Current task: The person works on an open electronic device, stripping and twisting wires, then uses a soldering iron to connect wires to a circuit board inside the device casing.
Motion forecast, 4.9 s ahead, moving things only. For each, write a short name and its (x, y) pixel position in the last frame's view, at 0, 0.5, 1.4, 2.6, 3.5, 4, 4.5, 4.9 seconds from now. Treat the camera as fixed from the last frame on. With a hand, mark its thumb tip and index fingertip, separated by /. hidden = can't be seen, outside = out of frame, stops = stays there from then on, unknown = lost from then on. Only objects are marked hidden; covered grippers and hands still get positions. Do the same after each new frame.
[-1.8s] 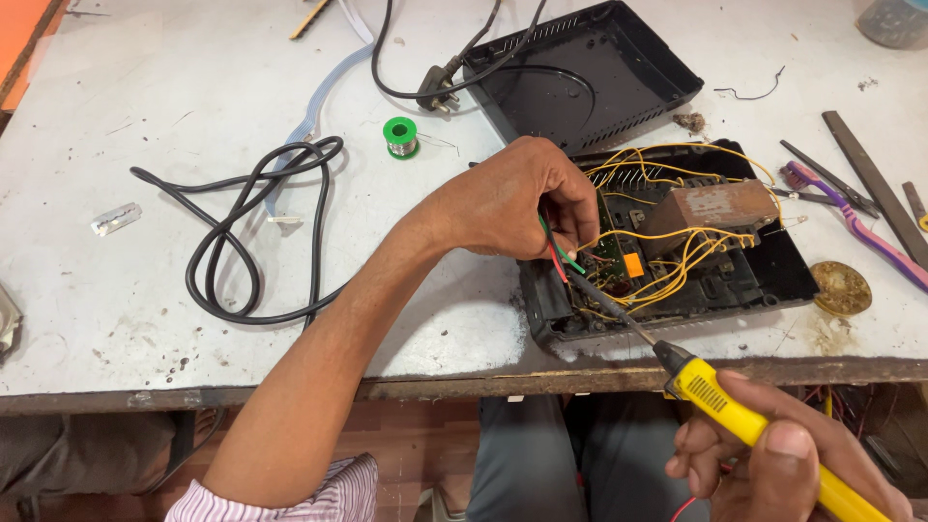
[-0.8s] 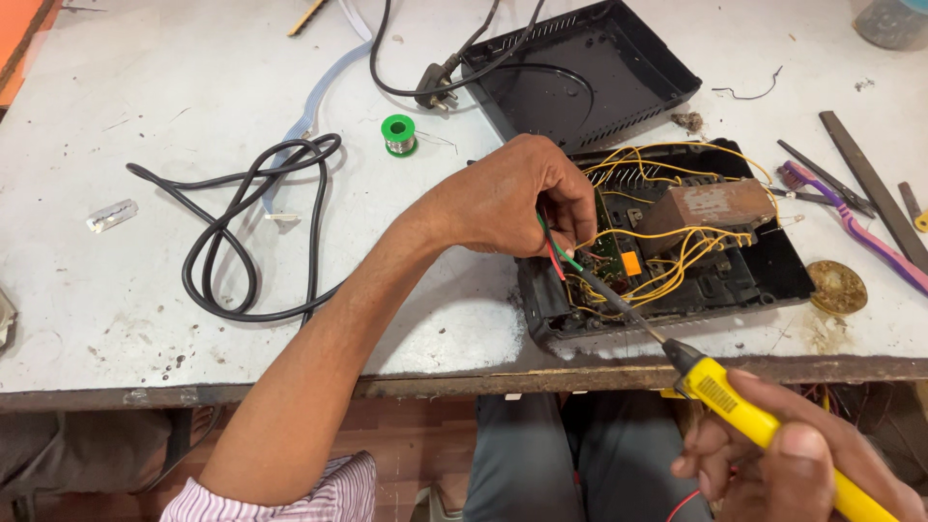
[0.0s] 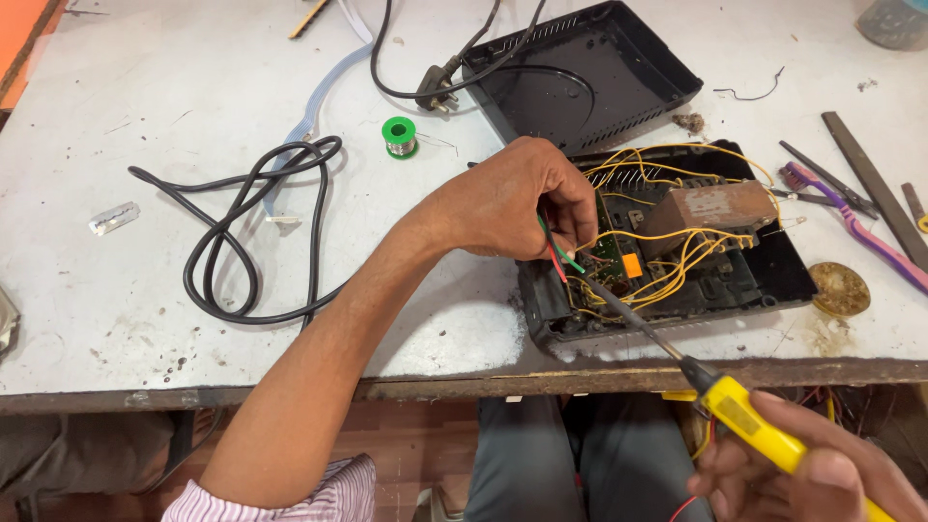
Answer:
yellow soldering iron: (742, 416) (781, 432) outside hidden hidden hidden hidden hidden
black wire cutter: (824, 186) (824, 186) (824, 186) (824, 186) outside outside outside outside
red, green and black cable wire ends: (558, 252) (554, 250) (543, 187) (563, 167) (556, 159) (584, 150) (576, 144) (543, 118)
pink and purple toothbrush: (858, 228) (858, 228) (858, 228) (858, 228) (909, 211) (885, 209) stops
left hand: (553, 244)/(581, 247) (555, 249)/(581, 243) (576, 234)/(593, 197) (568, 173)/(574, 176) (567, 167)/(584, 157) (577, 172)/(604, 153) (580, 142)/(599, 148) (538, 84)/(562, 111)
right hand: (838, 460)/(776, 403) (889, 492)/(821, 421) outside outside outside outside outside outside

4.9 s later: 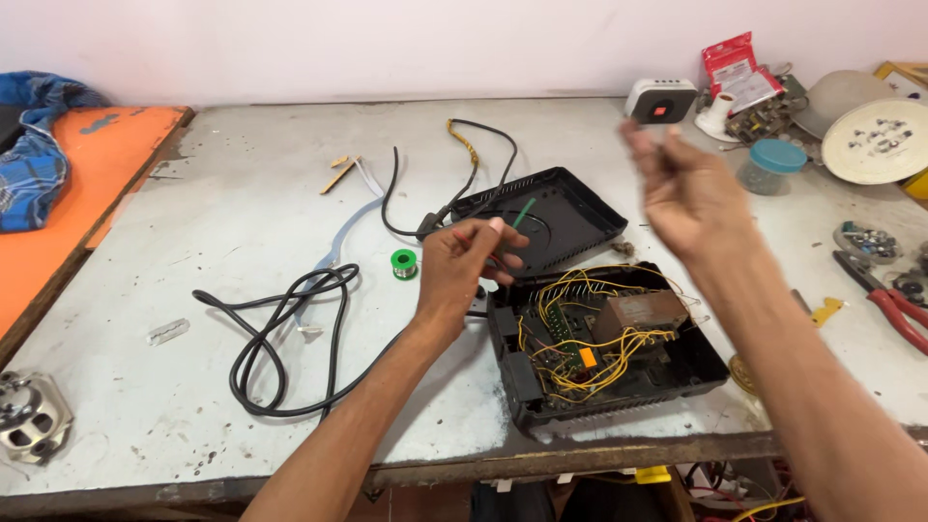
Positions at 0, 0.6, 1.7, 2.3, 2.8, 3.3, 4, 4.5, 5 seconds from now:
black wire cutter: (645, 142) (508, 198) (480, 205) (479, 209) (473, 213) (484, 222) (557, 188) (611, 164) (561, 196)
red, green and black cable wire ends: (502, 244) (470, 245) (460, 244) (459, 248) (456, 244) (457, 243) (469, 260) (454, 250) (453, 242)
left hand: (496, 224)/(514, 239) (454, 214)/(477, 233) (473, 217)/(485, 208) (483, 216)/(488, 207) (476, 215)/(485, 216) (496, 228)/(480, 244) (515, 241)/(464, 279) (498, 230)/(479, 240) (481, 216)/(458, 220)
right hand: (666, 129)/(652, 129) (496, 206)/(510, 156) (501, 224)/(500, 186) (498, 225)/(500, 186) (499, 223)/(520, 219) (503, 234)/(508, 230) (543, 192)/(556, 219) (608, 178)/(625, 191) (553, 212)/(559, 204)

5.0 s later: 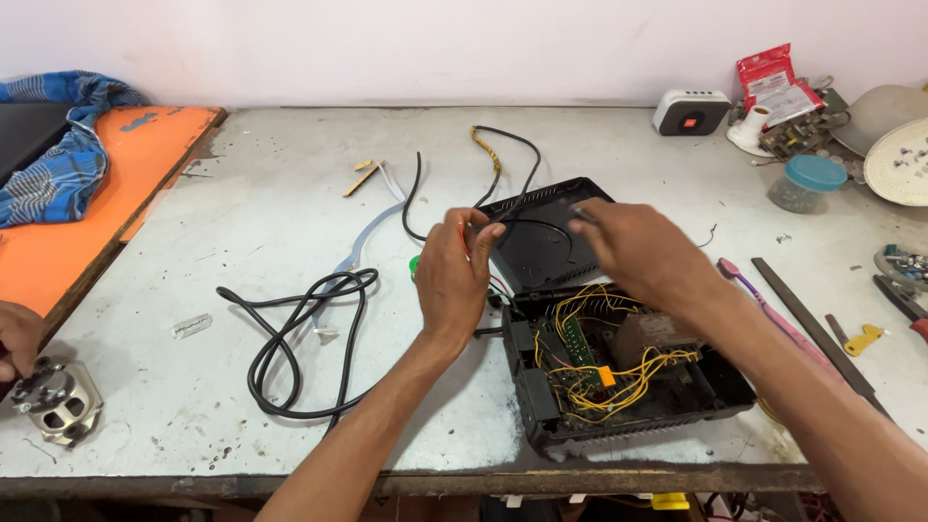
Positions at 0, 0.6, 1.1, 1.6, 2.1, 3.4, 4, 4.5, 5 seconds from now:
black wire cutter: (584, 215) (513, 239) (516, 234) (522, 232) (515, 233) (730, 260) (730, 274) stops
red, green and black cable wire ends: (473, 252) (494, 245) (495, 238) (497, 237) (494, 238) (503, 245) (518, 244) (523, 248) (525, 247)
left hand: (502, 227)/(479, 230) (498, 232)/(494, 230) (509, 249)/(502, 229) (516, 242)/(509, 244) (526, 243)/(495, 260) (516, 241)/(508, 246) (522, 249)/(522, 239) (527, 255)/(527, 244) (523, 255)/(526, 247)
right hand: (575, 225)/(582, 217) (514, 253)/(522, 224) (527, 247)/(541, 238) (536, 248)/(556, 242) (533, 248)/(545, 247) (717, 269)/(733, 268) (571, 251)/(569, 224) (557, 245)/(555, 233) (556, 253)/(552, 237)

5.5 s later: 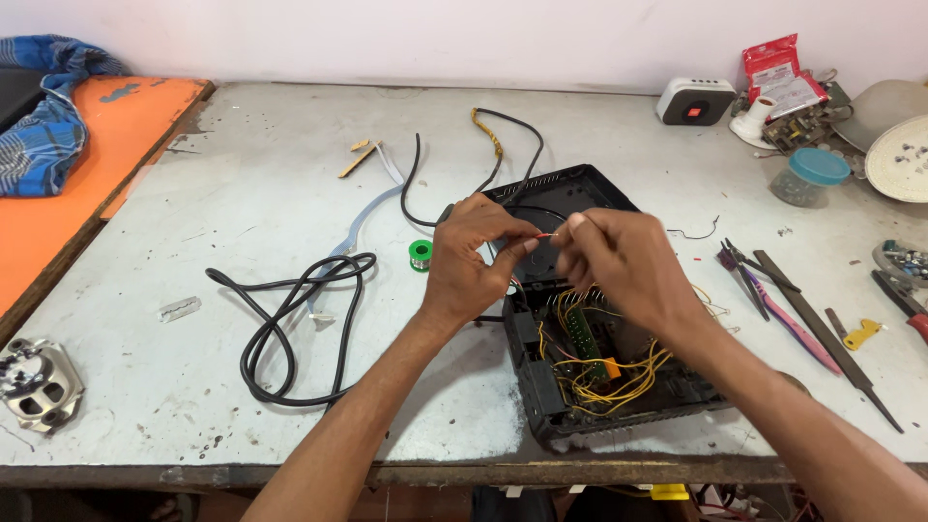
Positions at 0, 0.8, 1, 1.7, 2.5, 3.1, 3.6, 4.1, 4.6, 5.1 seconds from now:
red, green and black cable wire ends: (535, 238) (534, 235) (533, 235) (533, 238) (528, 236) (532, 235) (481, 256) (469, 258) (516, 247) (506, 258)
left hand: (533, 245)/(534, 237) (532, 242)/(532, 236) (531, 242)/(531, 237) (532, 241)/(532, 238) (528, 238)/(528, 234) (531, 240)/(533, 232) (423, 167)/(457, 143) (437, 172)/(465, 145) (518, 224)/(523, 216) (495, 222)/(477, 204)
right hand: (571, 222)/(561, 238) (567, 239)/(559, 220) (566, 247)/(555, 230) (559, 245)/(554, 230) (561, 223)/(555, 238) (561, 230)/(557, 234) (513, 260)/(517, 254) (481, 273)/(471, 264) (561, 228)/(558, 219) (554, 254)/(549, 242)

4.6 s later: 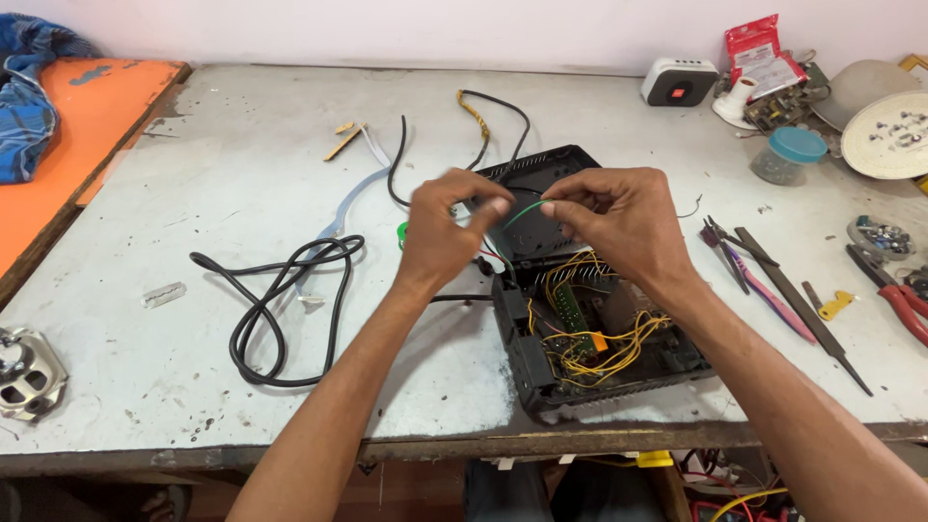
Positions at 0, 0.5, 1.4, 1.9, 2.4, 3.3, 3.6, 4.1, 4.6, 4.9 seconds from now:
red, green and black cable wire ends: (505, 226) (495, 239) (496, 234) (494, 232) (495, 237) (498, 243) stops
left hand: (506, 203)/(511, 195) (483, 203)/(465, 185) (536, 223)/(538, 216) (534, 225)/(535, 217) (537, 229)/(538, 223) (535, 237)/(534, 234) (537, 236)/(537, 235) (541, 246)/(538, 242) stops
right hand: (549, 207)/(547, 198) (542, 233)/(538, 221) (554, 212)/(555, 218) (566, 228)/(561, 212) (570, 233)/(570, 218) (561, 234)/(562, 233) (561, 238)/(557, 222) (566, 229)/(561, 262) (573, 245)/(570, 244) (575, 236)/(577, 235)

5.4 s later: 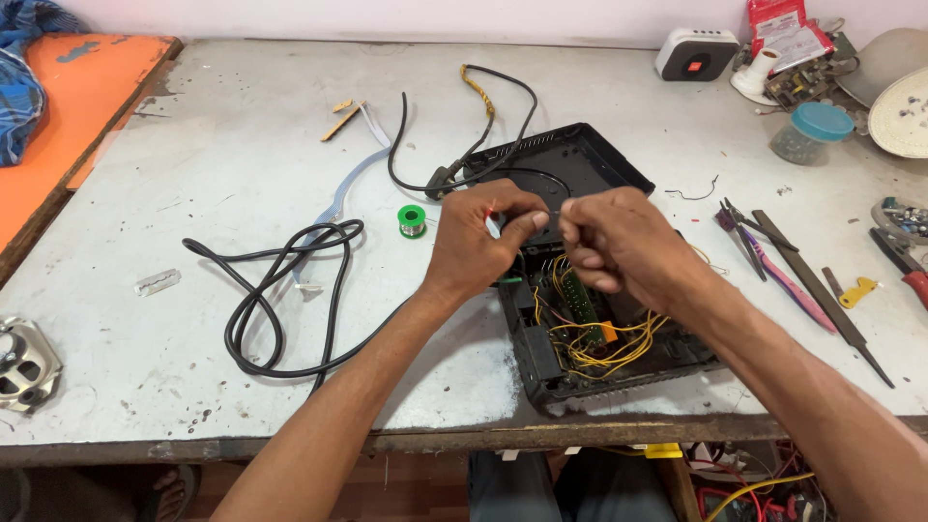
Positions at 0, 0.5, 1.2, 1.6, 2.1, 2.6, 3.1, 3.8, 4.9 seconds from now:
black wire cutter: (742, 231) (742, 231) (742, 231) (742, 231) (742, 231) (745, 226) (728, 159) (505, 169) (498, 168)
red, green and black cable wire ends: (503, 225) (504, 226) (501, 225) (500, 225) (497, 237) (474, 223) (494, 206) stops
left hand: (544, 219)/(545, 215) (542, 220)/(542, 220) (542, 221)/(544, 218) (543, 219)/(543, 217) (536, 218)/(537, 210) (490, 193)/(487, 154) (501, 176)/(500, 162) (491, 174)/(497, 162) (490, 175)/(496, 164)
right hand: (565, 211)/(572, 250) (562, 209)/(570, 224) (558, 215)/(554, 236) (570, 222)/(568, 214) (540, 216)/(543, 192) (739, 259)/(761, 212) (731, 188)/(720, 156) (513, 193)/(524, 163) (515, 186)/(532, 169)

